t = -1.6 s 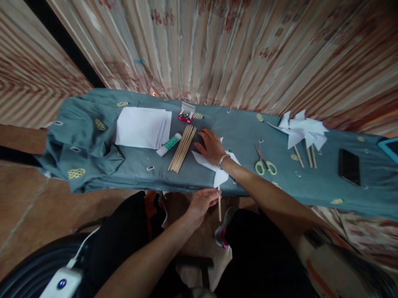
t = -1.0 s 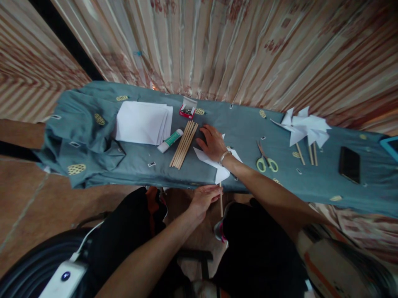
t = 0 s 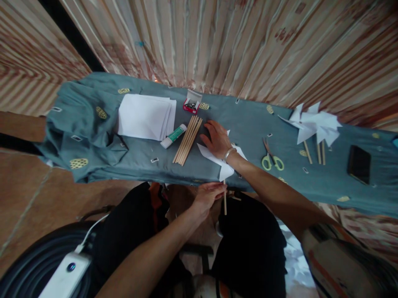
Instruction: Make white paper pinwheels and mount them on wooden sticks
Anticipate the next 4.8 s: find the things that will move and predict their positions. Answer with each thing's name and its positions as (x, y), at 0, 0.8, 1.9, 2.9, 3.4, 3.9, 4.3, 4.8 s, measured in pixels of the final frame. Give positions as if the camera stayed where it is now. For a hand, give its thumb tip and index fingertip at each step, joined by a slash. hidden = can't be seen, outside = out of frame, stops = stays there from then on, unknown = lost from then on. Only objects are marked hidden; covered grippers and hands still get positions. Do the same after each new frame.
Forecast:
white paper pinwheel on a wooden stick: (224, 157) (224, 157) (236, 140) (241, 113) (255, 126) (250, 116) (250, 114) (248, 112)
left hand: (231, 186)/(226, 186) (234, 187)/(229, 187) (240, 182)/(233, 180) (234, 158)/(229, 151) (236, 165)/(231, 159) (232, 159)/(228, 152) stops
right hand: (200, 135)/(202, 126) (201, 134)/(205, 120) (280, 134)/(267, 129) (279, 126)/(271, 126) (287, 122)/(272, 119) (277, 126)/(270, 124) (275, 129)/(264, 130) (268, 132)/(257, 139)

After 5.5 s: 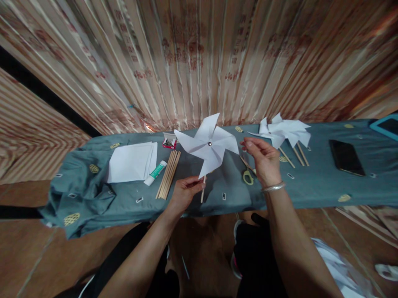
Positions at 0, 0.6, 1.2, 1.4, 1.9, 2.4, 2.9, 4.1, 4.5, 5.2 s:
right hand: (245, 144)/(244, 142) (235, 149)/(233, 148) (222, 157)/(222, 164) (218, 161)/(219, 169) (208, 172)/(204, 181) (236, 146)/(238, 142) (231, 150)/(231, 147) (211, 162)/(210, 164) (241, 145)/(239, 146) (235, 148)/(237, 143)

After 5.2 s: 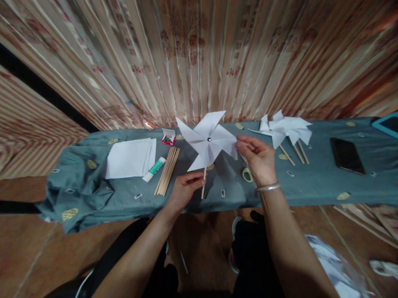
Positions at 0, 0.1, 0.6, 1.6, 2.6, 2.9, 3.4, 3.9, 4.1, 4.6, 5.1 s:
white paper pinwheel on a wooden stick: (209, 140) (207, 139) (202, 137) (202, 132) (252, 114) (272, 115) (271, 127) (270, 128) (267, 133) stops
left hand: (208, 182)/(205, 175) (207, 181)/(204, 174) (205, 177)/(202, 171) (208, 172)/(206, 166) (219, 167)/(215, 160) (213, 170)/(210, 163) (212, 170)/(209, 163) (210, 172)/(208, 165) (210, 177)/(208, 169) (195, 180)/(198, 177) (182, 182)/(189, 181)
right hand: (235, 144)/(237, 139) (233, 146)/(234, 141) (218, 153)/(220, 149) (205, 171)/(204, 172) (248, 163)/(248, 167) (276, 154)/(280, 160) (274, 157)/(279, 162) (276, 157)/(281, 163) (279, 157)/(281, 159) (202, 175)/(198, 177) (162, 168)/(163, 164)

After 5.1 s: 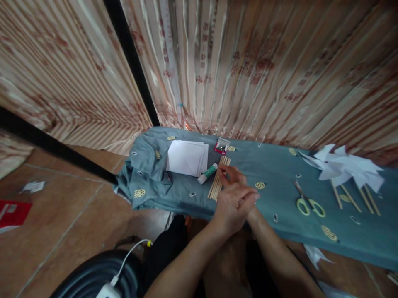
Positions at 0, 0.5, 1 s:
left hand: (259, 195)/(260, 194) (251, 195)/(248, 177) (249, 194)/(247, 177)
right hand: (218, 172)/(217, 168) (184, 175)/(185, 161) (187, 169)/(185, 168)

